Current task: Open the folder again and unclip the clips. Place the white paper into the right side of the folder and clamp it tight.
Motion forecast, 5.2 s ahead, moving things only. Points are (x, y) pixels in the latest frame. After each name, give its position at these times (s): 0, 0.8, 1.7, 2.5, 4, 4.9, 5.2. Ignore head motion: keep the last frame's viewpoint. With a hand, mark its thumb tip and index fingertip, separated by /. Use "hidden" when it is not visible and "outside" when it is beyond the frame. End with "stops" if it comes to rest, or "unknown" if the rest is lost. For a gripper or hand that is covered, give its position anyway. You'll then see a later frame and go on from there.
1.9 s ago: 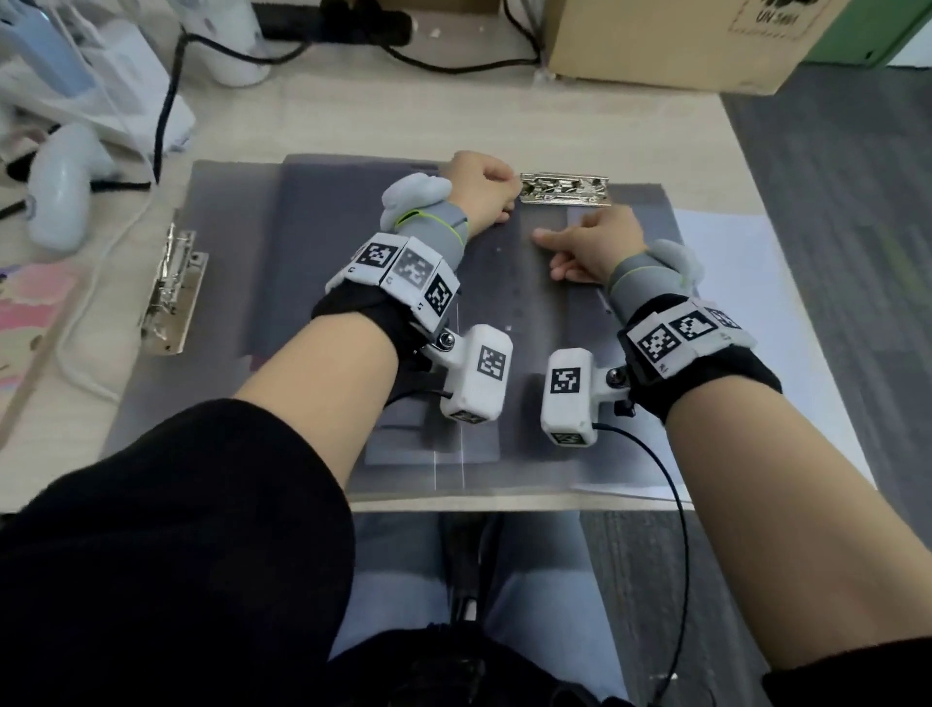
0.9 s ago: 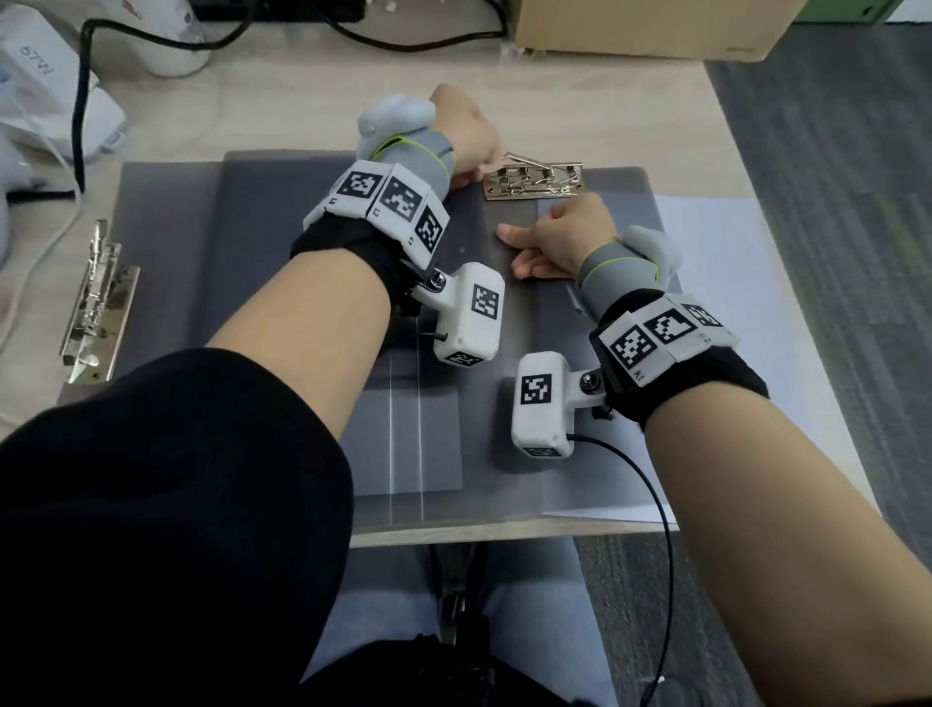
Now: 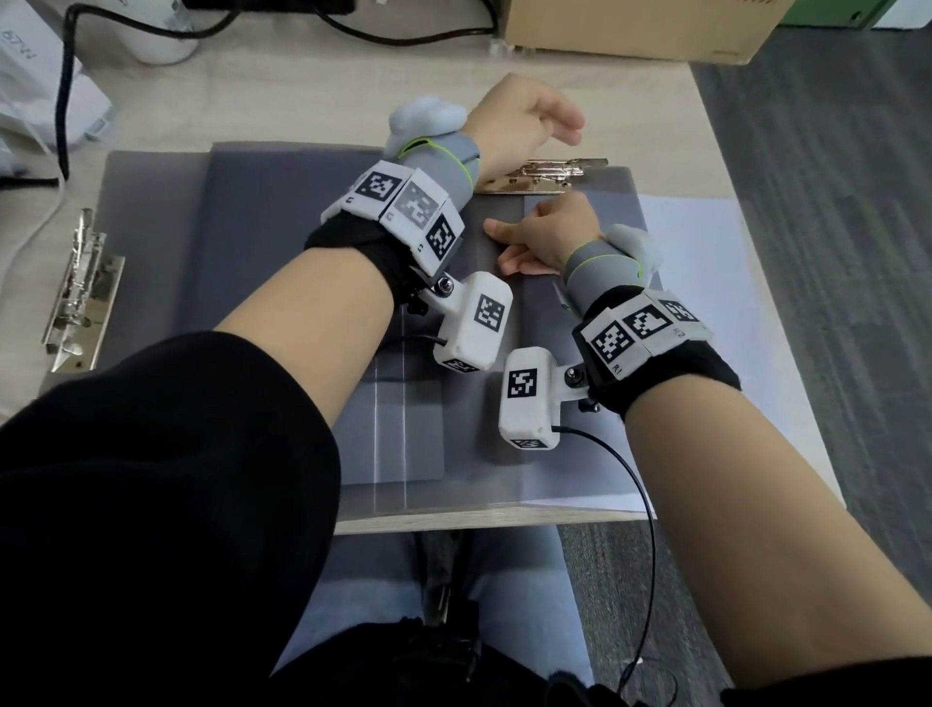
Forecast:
gray clip folder: (390, 328) (369, 365) (369, 365) (358, 337) (303, 319) stops
white paper sheets: (692, 284) (692, 284) (656, 311) (673, 310) (557, 69) (484, 74) (514, 78)
left hand: (534, 137)/(571, 133) (463, 257)/(500, 241) (580, 364)/(600, 343) (584, 367)/(600, 348) (345, 1)/outside (337, 88)/outside (388, 162)/(357, 65)
right hand: (480, 225)/(522, 228) (603, 318)/(653, 286) (715, 420)/(765, 405) (750, 416)/(750, 385) (649, 262)/(667, 225) (557, 217)/(607, 184) (560, 247)/(591, 199)

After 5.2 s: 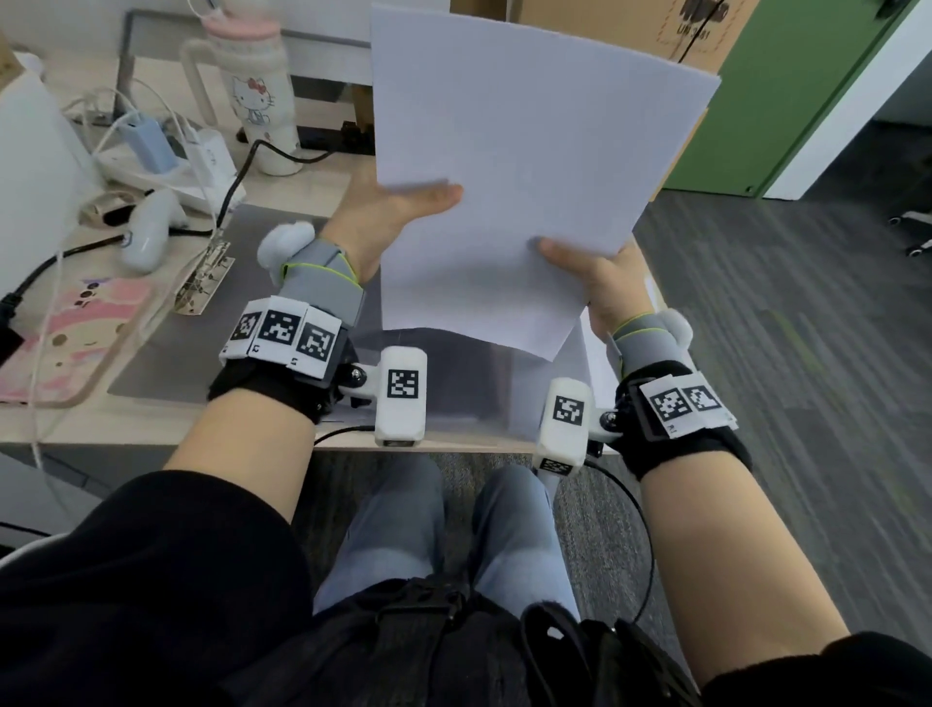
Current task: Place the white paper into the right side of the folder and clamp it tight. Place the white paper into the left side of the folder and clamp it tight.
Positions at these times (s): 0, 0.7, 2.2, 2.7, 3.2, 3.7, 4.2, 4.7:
gray clip folder: (364, 321) (364, 321) (364, 321) (370, 315) (372, 319) (375, 314) (388, 323) (388, 323)
white paper sheets: (513, 182) (499, 341) (493, 345) (483, 351) (491, 352) (489, 351) (496, 338) (504, 331)
white paper sheets: (600, 364) (600, 364) (600, 364) (600, 364) (600, 364) (600, 364) (600, 364) (625, 327)
left hand: (469, 196)/(455, 164) (429, 301)/(445, 280) (466, 281)/(479, 264) (461, 278)/(475, 260) (462, 282)/(475, 262) (462, 284)/(476, 264) (465, 283)/(482, 262) (534, 367)/(544, 330)
right hand: (538, 250)/(551, 226) (569, 340)/(579, 315) (515, 279)/(525, 269) (490, 208)/(478, 229) (463, 239)/(488, 238) (467, 250)/(501, 228) (505, 251)/(505, 255) (625, 349)/(640, 350)

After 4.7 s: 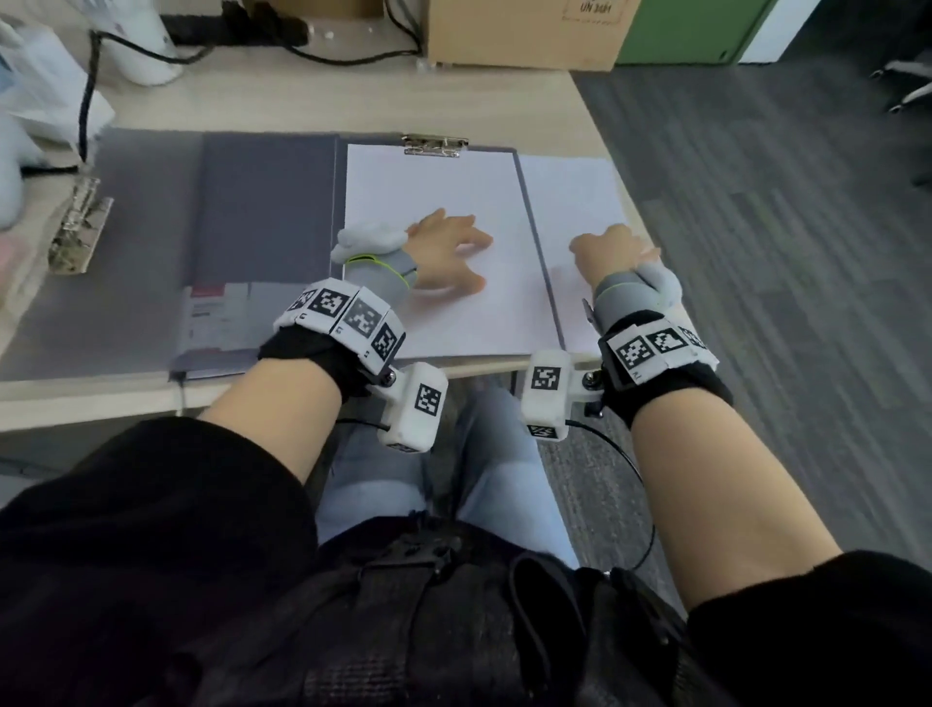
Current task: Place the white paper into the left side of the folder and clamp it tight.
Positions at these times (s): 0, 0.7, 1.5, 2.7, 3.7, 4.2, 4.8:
gray clip folder: (291, 248) (291, 248) (291, 248) (291, 248) (341, 246) (343, 243) (329, 240)
white paper sheets: (571, 219) (594, 186) (445, 65) (284, 232) (318, 229) (299, 239) (290, 250)
left hand: (481, 280)/(490, 237) (498, 298)/(508, 253) (290, 108)/(303, 131) (70, 272)/(79, 263) (151, 280)/(146, 255) (166, 274)/(146, 258) (170, 281)/(148, 243)
right hand: (581, 247)/(598, 247) (660, 256)/(667, 268) (471, 178)/(481, 170) (316, 223)/(337, 205) (349, 224)/(362, 212) (323, 232)/(341, 221) (245, 252)/(251, 207)

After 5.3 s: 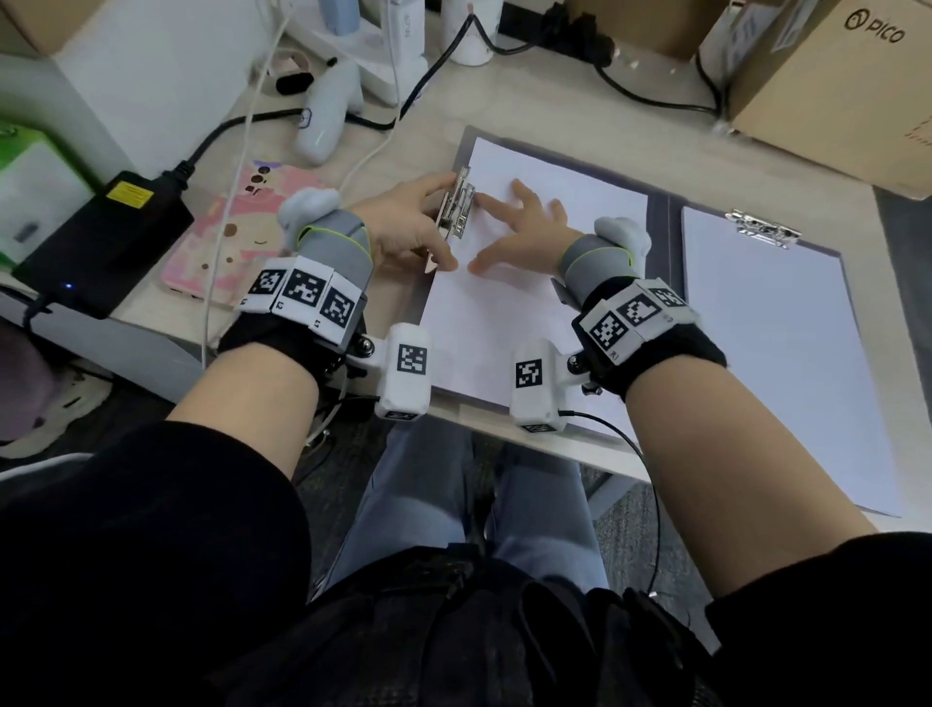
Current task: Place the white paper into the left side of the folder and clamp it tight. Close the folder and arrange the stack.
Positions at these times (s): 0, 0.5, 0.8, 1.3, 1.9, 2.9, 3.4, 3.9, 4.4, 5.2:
gray clip folder: (655, 306) (657, 302) (664, 317) (667, 319) (675, 360) (929, 463) outside (889, 420) (841, 373) (626, 367)
gray clip folder: hidden hidden hidden hidden hidden (706, 402) (706, 402) (706, 402) (706, 402) (571, 483)
white paper sheets: (532, 284) (540, 284) (540, 286) (539, 288) (539, 285) (850, 298) hidden hidden hidden hidden
left hand: (451, 269)/(471, 187) (446, 205)/(466, 213) (447, 223)/(464, 215) (432, 272)/(436, 206) (440, 276)/(450, 269) (865, 214)/(876, 127) (810, 387)/(835, 346) (736, 367)/(679, 317) (672, 317)/(670, 296) (494, 318)/(480, 303)
right hand: (473, 268)/(478, 195) (474, 272)/(469, 198) (473, 269)/(473, 198) (473, 270)/(474, 197) (472, 271)/(483, 208) outside/(895, 146) outside (911, 479)/(904, 468) (836, 412)/(838, 407) (684, 375)/(677, 374)

